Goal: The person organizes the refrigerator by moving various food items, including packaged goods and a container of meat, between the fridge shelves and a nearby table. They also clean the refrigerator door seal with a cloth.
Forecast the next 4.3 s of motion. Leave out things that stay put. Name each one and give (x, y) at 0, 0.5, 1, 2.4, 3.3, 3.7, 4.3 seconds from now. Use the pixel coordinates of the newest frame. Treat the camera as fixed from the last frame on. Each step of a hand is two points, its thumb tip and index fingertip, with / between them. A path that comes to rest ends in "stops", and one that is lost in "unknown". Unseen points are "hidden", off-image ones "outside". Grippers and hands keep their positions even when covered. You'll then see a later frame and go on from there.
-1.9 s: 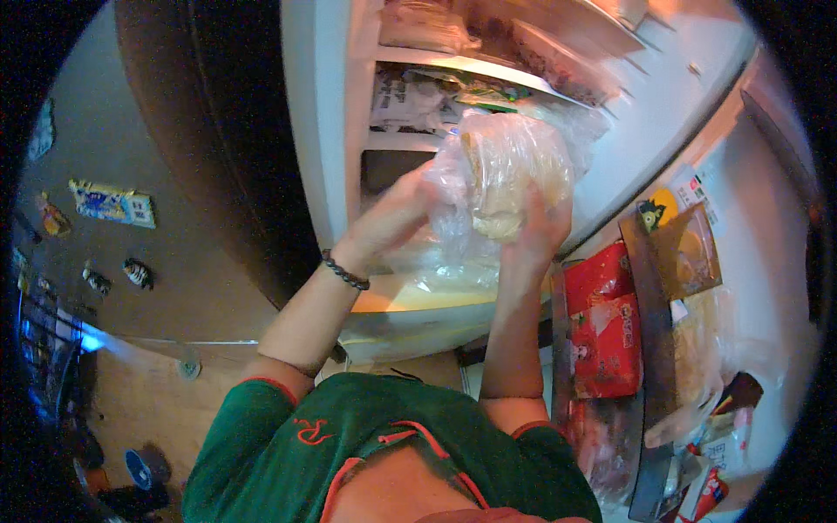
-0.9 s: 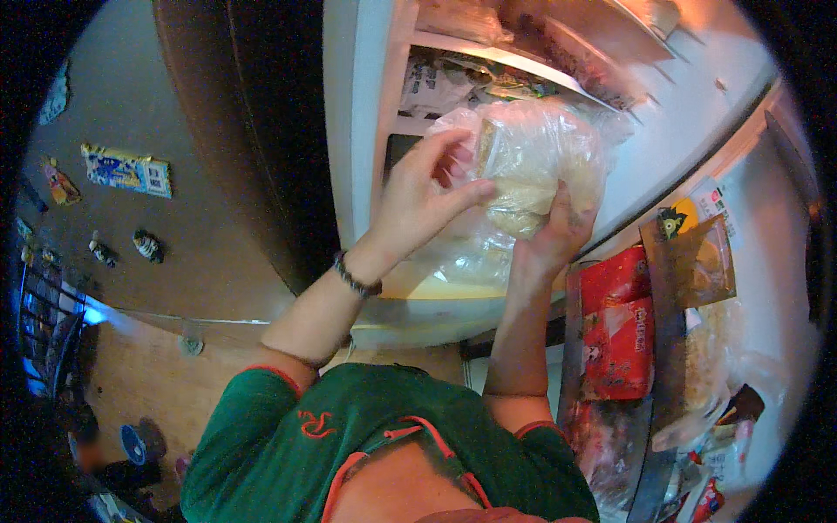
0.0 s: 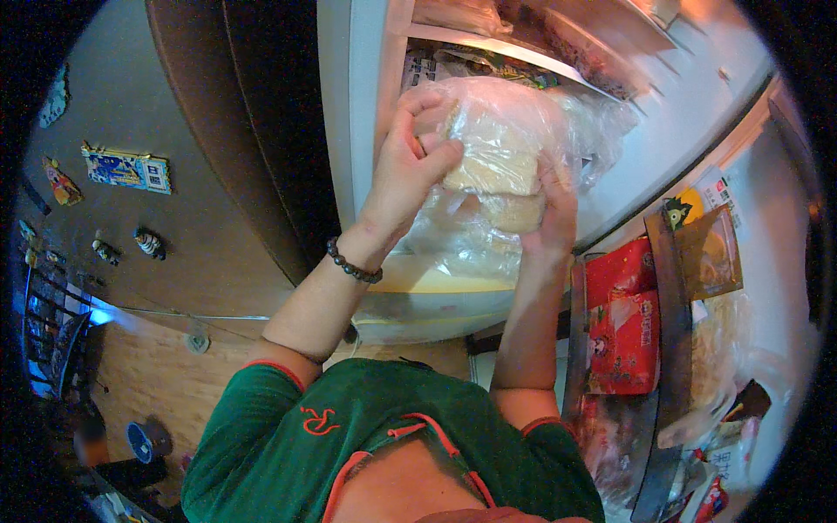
pinkish plastic bag of sliced bread: (500, 154) (503, 150) (497, 157) (490, 135) (605, 190) (579, 207) (535, 204)
left hand: (465, 142)/(457, 109) (485, 184)/(481, 127) (445, 129)/(453, 137) (474, 159)/(459, 117) (485, 179)/(485, 153) (479, 195)/(471, 171) (513, 129)/(512, 94)
right hand: (546, 163)/(546, 140) (563, 162)/(550, 136) (544, 171)/(558, 142) (580, 172)/(607, 155) (619, 230)/(626, 203) (577, 223)/(595, 214) (538, 232)/(564, 220)

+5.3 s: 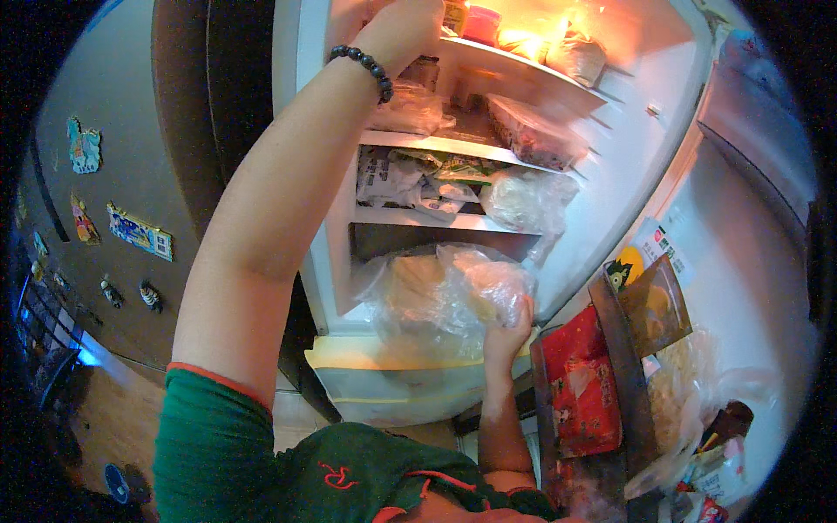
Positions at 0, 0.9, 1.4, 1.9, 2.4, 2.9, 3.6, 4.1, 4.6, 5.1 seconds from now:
pinkish plastic bag of sliced bread: (494, 281) (509, 285) (524, 284) (535, 289) (537, 290) (568, 294) (572, 294) (577, 297) (546, 284) (510, 281)
clear plastic bag of pale yellow food slabs: (418, 298) (418, 298) (418, 298) (439, 292) (435, 288) (444, 286) (406, 257) (455, 289) (454, 290) (423, 291)
left hand: outside/(454, 4) (416, 309)/(424, 262) (431, 299)/(456, 279) (448, 239)/(454, 233) (454, 309)/(464, 246) (448, 228)/(460, 233) (463, 310)/(434, 230) (464, 272)/(457, 273) (463, 267)/(459, 249) (457, 268)/(453, 246)
right hand: (494, 308)/(514, 292) (511, 297)/(532, 279) (524, 290)/(542, 282) (535, 297)/(551, 287) (530, 302)/(549, 292) (570, 305)/(578, 290) (571, 306)/(594, 296) (581, 313)/(597, 300) (537, 298)/(565, 290) (506, 301)/(519, 279)

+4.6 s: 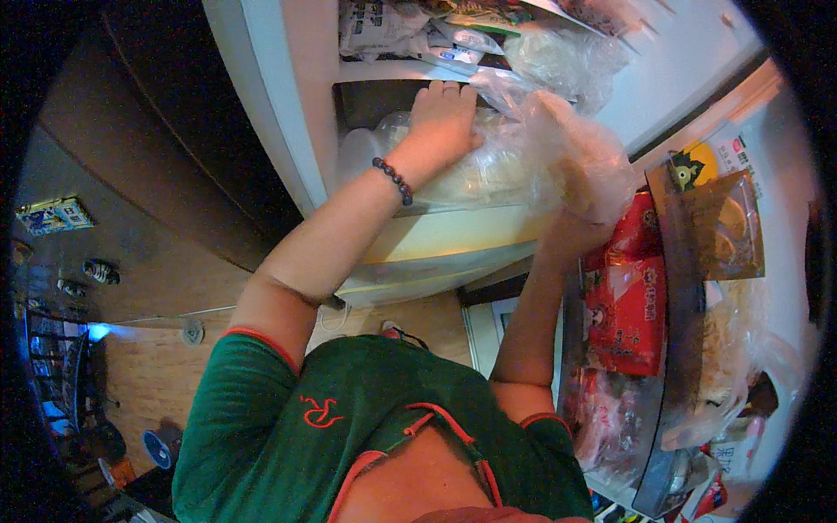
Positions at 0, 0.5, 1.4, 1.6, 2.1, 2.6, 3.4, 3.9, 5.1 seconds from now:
pinkish plastic bag of sliced bread: (582, 160) (537, 149) (527, 159) (533, 175) (542, 180) (552, 195) (570, 223) (718, 135) (677, 174)
clear plastic bag of pale yellow food slabs: (481, 163) (453, 171) (444, 193) (465, 193) (488, 192) (508, 189) (508, 180) (613, 65) (494, 56)
left hand: (475, 130)/(470, 108) (472, 132)/(463, 104) (485, 158)/(475, 117) (496, 194)/(496, 144) (496, 214)/(489, 162) (468, 253)/(488, 207) (432, 143)/(430, 148) (415, 185)/(413, 177) (496, 107)/(498, 71)
right hand: (572, 176)/(604, 171) (530, 174)/(549, 149) (485, 207)/(466, 206) (503, 211)/(490, 200) (561, 245)/(534, 208) (533, 218)/(528, 203) (533, 233)/(532, 217) (629, 172)/(643, 145) (614, 170)/(639, 146)

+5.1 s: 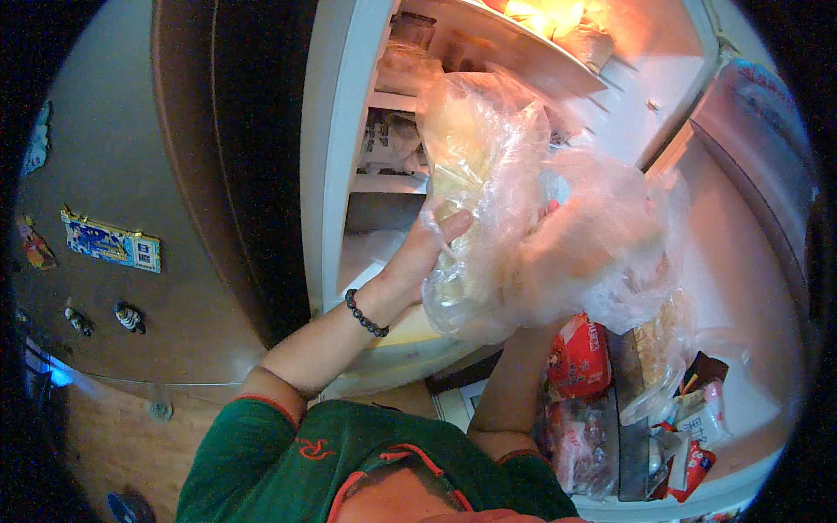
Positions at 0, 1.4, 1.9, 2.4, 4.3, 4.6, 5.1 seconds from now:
pinkish plastic bag of sliced bread: (602, 242) (621, 334) (604, 331) (585, 312) (449, 148) (451, 183) (449, 207)
clear plastic bag of pale yellow food slabs: (473, 183) (573, 85) (550, 86) (549, 79) (512, 43) stops
left hand: (474, 218)/(472, 190) (534, 40)/(545, 42) (525, 40)/(512, 35) (515, 49)/(510, 41) (450, 188)/(425, 139) (444, 221)/(437, 166) (445, 204)/(448, 172)
right hand: (553, 250)/(572, 229) (582, 297)/(602, 275) (586, 309)/(605, 288) (584, 306)/(603, 285) (489, 200)/(527, 160) (440, 226)/(470, 155) (480, 200)/(468, 180)

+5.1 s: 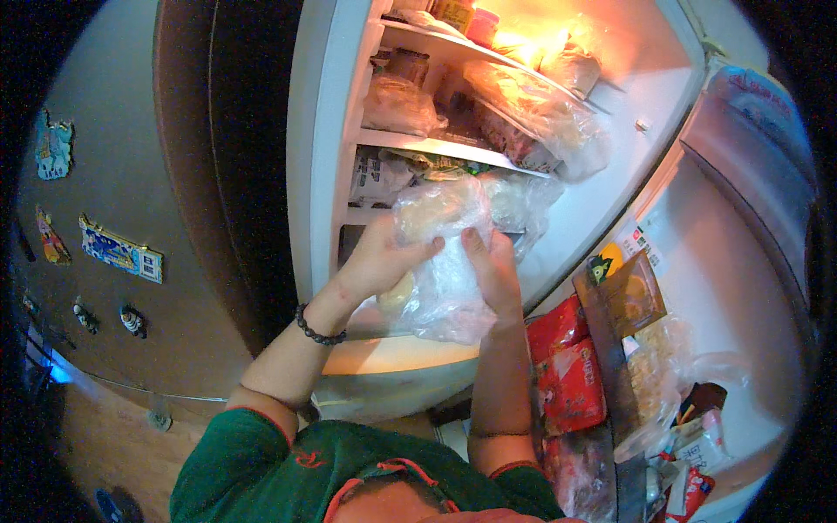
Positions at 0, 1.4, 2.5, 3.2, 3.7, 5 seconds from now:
pinkish plastic bag of sliced bread: (442, 242) (545, 51) hidden hidden hidden hidden
left hand: (437, 239)/(441, 208) (357, 221)/(358, 180) (345, 227)/(348, 190) (345, 229)/(348, 192) (347, 227)/(350, 192) (339, 234)/(343, 203)
right hand: (470, 235)/(463, 215) (516, 29)/(523, 35) (513, 56)/(517, 60) (470, 18)/(472, 20) (506, 27)/(512, 27) (477, 31)/(494, 12)

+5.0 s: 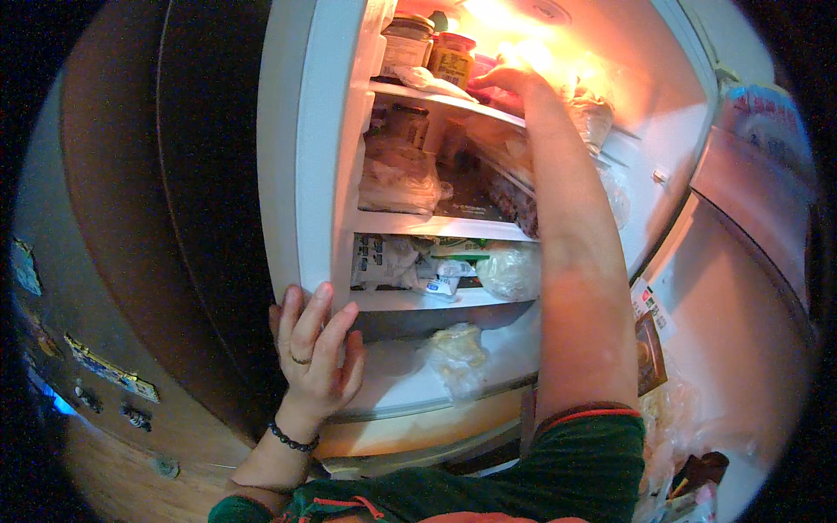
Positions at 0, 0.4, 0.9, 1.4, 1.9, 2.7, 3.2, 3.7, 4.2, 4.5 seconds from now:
small white printed packet: (432, 84) (432, 84) (432, 84) (432, 84) (432, 84) (432, 84) (430, 83) (528, 77) (542, 228) (532, 246)
right hand: (472, 83)/(487, 59) (472, 81)/(478, 70) (483, 70)/(486, 65) (485, 70)/(492, 59) (428, 48)/(465, 51) (445, 61)/(464, 63) (421, 76)/(439, 72) (552, 83)/(543, 77) (580, 197)/(567, 186) (567, 214)/(547, 206)

